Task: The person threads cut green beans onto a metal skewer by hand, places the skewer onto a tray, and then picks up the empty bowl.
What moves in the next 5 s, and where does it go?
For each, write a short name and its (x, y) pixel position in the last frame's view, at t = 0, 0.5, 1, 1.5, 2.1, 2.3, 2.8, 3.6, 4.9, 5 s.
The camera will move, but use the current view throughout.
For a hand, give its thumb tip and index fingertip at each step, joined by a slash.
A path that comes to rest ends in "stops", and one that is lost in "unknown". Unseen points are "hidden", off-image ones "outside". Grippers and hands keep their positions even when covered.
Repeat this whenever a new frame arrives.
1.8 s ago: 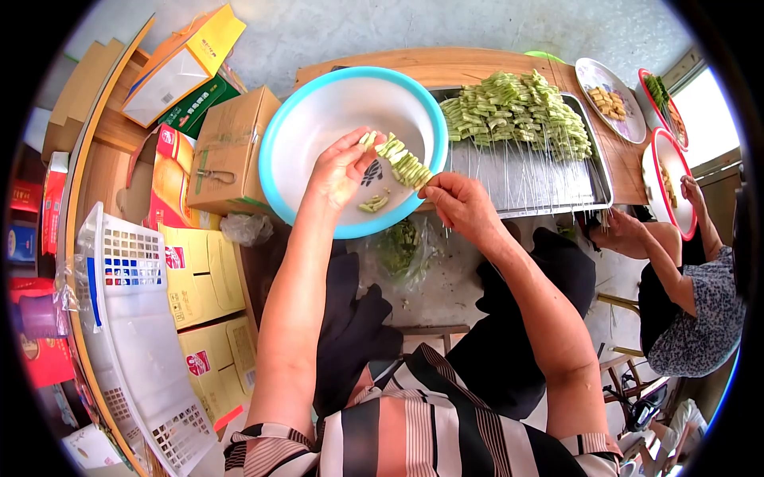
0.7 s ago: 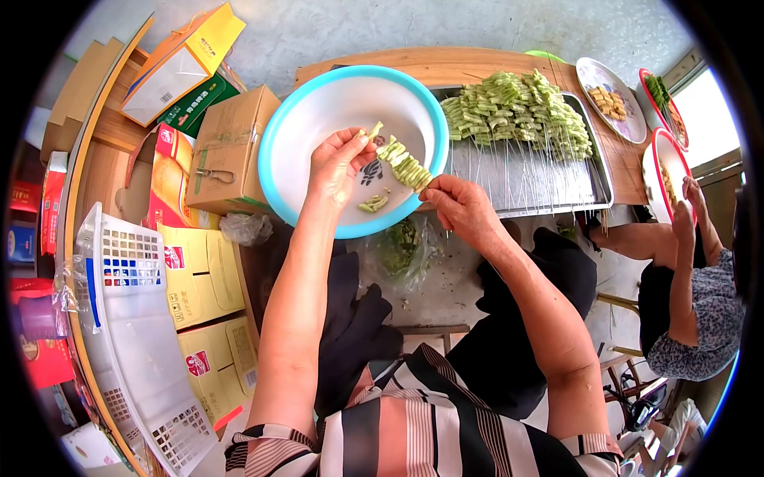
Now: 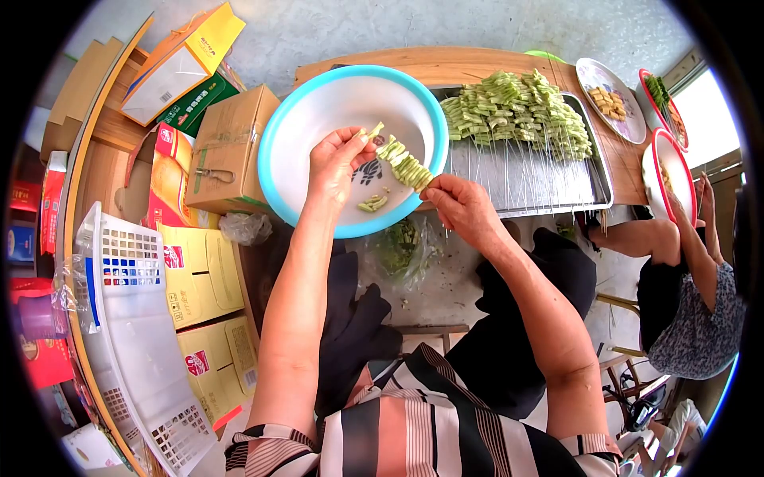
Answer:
left hand: (362, 135)/(363, 133) (363, 135)/(364, 133) (362, 134)/(363, 132) (367, 138)/(369, 134) (377, 143)/(381, 136) (361, 137)/(368, 130) (364, 135)/(372, 132) stops

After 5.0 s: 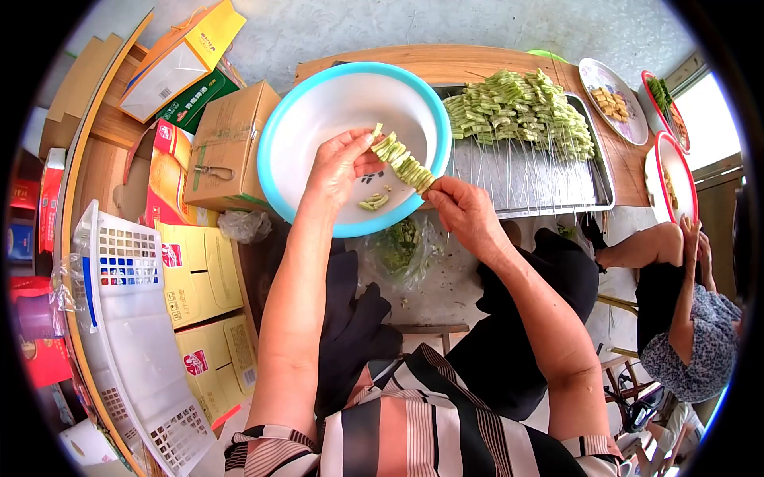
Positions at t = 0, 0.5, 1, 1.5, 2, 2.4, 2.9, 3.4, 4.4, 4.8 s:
metal skewer full of green beans: (407, 166) (408, 168) (408, 167) (394, 151) (392, 150) (391, 156) (390, 153) (388, 150) (444, 103) (536, 89)
left hand: (369, 133)/(378, 133) (371, 138)/(378, 136) (376, 139)/(384, 138) (372, 121)/(378, 122) (379, 127)/(383, 130) (356, 119)/(370, 127) (355, 118)/(368, 125) (383, 132)/(383, 125) (372, 130)/(388, 129) (373, 134)/(385, 135)
right hand: (434, 196)/(432, 198) (434, 196)/(432, 198) (435, 193)/(432, 194) (416, 186)/(411, 191) (412, 179)/(406, 185) (412, 182)/(407, 186) (413, 181)/(408, 184) (415, 184)/(409, 187) (479, 157)/(471, 154) (546, 115)/(541, 116)

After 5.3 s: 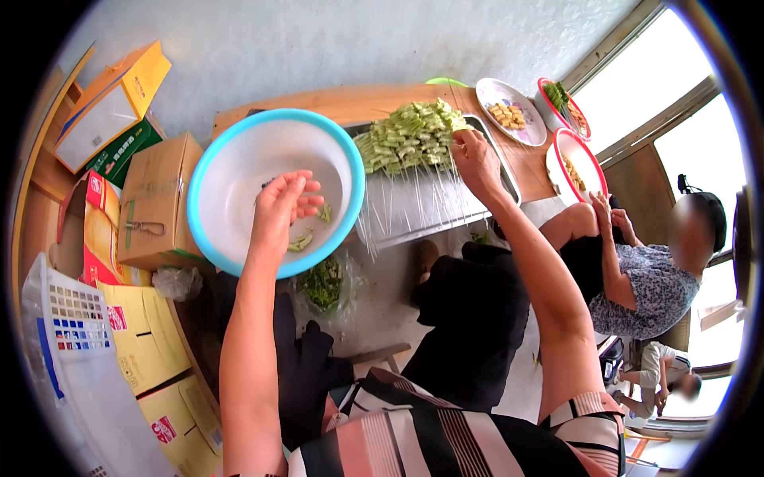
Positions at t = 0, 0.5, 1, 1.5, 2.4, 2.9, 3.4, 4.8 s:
thin metal skewer with a few beans: hidden hidden hidden hidden (322, 235) (355, 222) (376, 214) (347, 215)
handful of cut green beans: (300, 242) (300, 242) (300, 242) (300, 242) (300, 242) (302, 240) hidden (301, 190)
left hand: (300, 179)/(310, 178) (294, 182)/(303, 181) (293, 179)/(302, 178) (295, 178)/(302, 178) (311, 189)/(323, 194) (303, 232)/(295, 228) (332, 230)/(325, 228) (303, 179)/(309, 181)
right hand: (453, 149)/(453, 141) (368, 235)/(377, 233) (368, 235)/(375, 234) (368, 228)/(373, 226) (352, 294)/(354, 292) (349, 209)/(345, 218) (371, 208)/(365, 216) (365, 222)/(354, 227)

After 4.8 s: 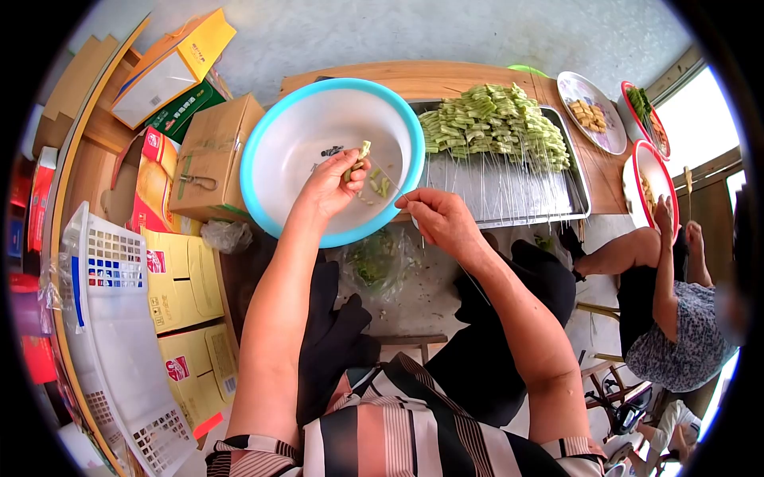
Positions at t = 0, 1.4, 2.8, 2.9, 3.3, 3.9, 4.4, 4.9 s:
handful of cut green beans: (356, 161) (357, 157) (380, 192) (378, 187) (354, 167) (350, 158) stops
left hand: (355, 151)/(362, 153) (355, 149)/(366, 156) (384, 180)/(386, 184) (384, 177)/(389, 179) (360, 154)/(367, 151) (351, 148)/(359, 146) stops

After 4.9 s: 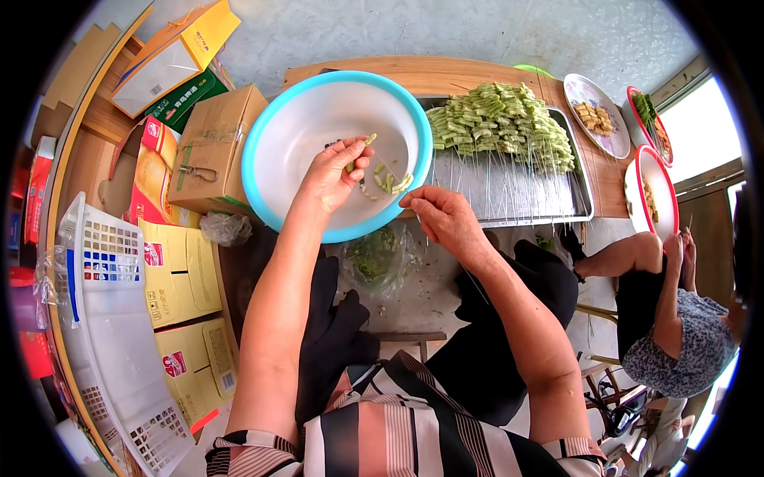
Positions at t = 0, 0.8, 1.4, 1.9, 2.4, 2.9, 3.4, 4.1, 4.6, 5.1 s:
thin metal skewer with a few beans: (405, 192) (403, 184) (406, 190) (405, 190) (405, 190) (408, 193) (410, 183) (434, 152) (439, 145) (428, 155)
handful of cut green beans: (358, 151) (383, 180) (358, 146) (366, 141) (367, 141) (367, 145) (402, 170) hidden hidden hidden
few cut green bean pieces: (383, 179) (383, 179) (383, 179) (383, 179) (383, 179) (383, 179) (384, 177) (384, 175) (363, 157) (336, 136)
left hand: (360, 142)/(367, 140) (388, 167)/(395, 163) (363, 149)/(361, 137) (363, 143)/(372, 140) (363, 142)/(374, 143) (363, 146)/(373, 148) (395, 165)/(402, 166) (385, 179)/(378, 161) (385, 176)/(390, 163) (342, 126)/(353, 126)
right hand: (413, 200)/(403, 208) (411, 189)/(402, 195) (414, 198)/(404, 204) (414, 202)/(406, 209) (415, 203)/(407, 209) (419, 206)/(409, 211) (416, 189)/(407, 196) (440, 163)/(428, 168) (444, 156)/(433, 164) (438, 170)/(426, 176)

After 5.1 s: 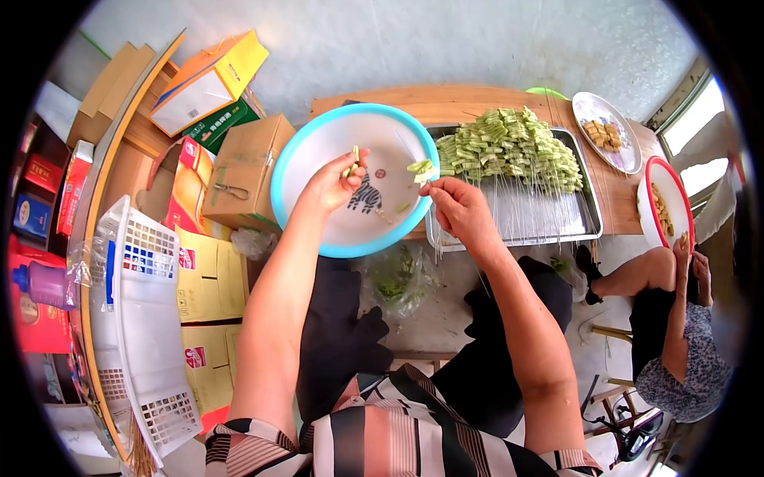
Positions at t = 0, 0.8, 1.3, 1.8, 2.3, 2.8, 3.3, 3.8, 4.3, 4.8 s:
thin metal skewer with a few beans: (425, 179) (403, 200) (403, 200) (402, 201) (401, 200) (402, 200) (411, 193) (409, 198) (408, 199) hidden
few cut green bean pieces: (352, 163) (368, 167) (369, 159) (370, 160) (371, 160) (373, 161) (380, 185) (363, 183) (371, 170) (375, 161)
right hand: (433, 192)/(424, 198) (416, 215)/(409, 218) (415, 212)/(408, 217) (415, 216)/(408, 218) (414, 212)/(406, 218) (415, 214)/(409, 218) (419, 206)/(413, 210) (420, 214)/(414, 217) (420, 212)/(412, 218) unknown

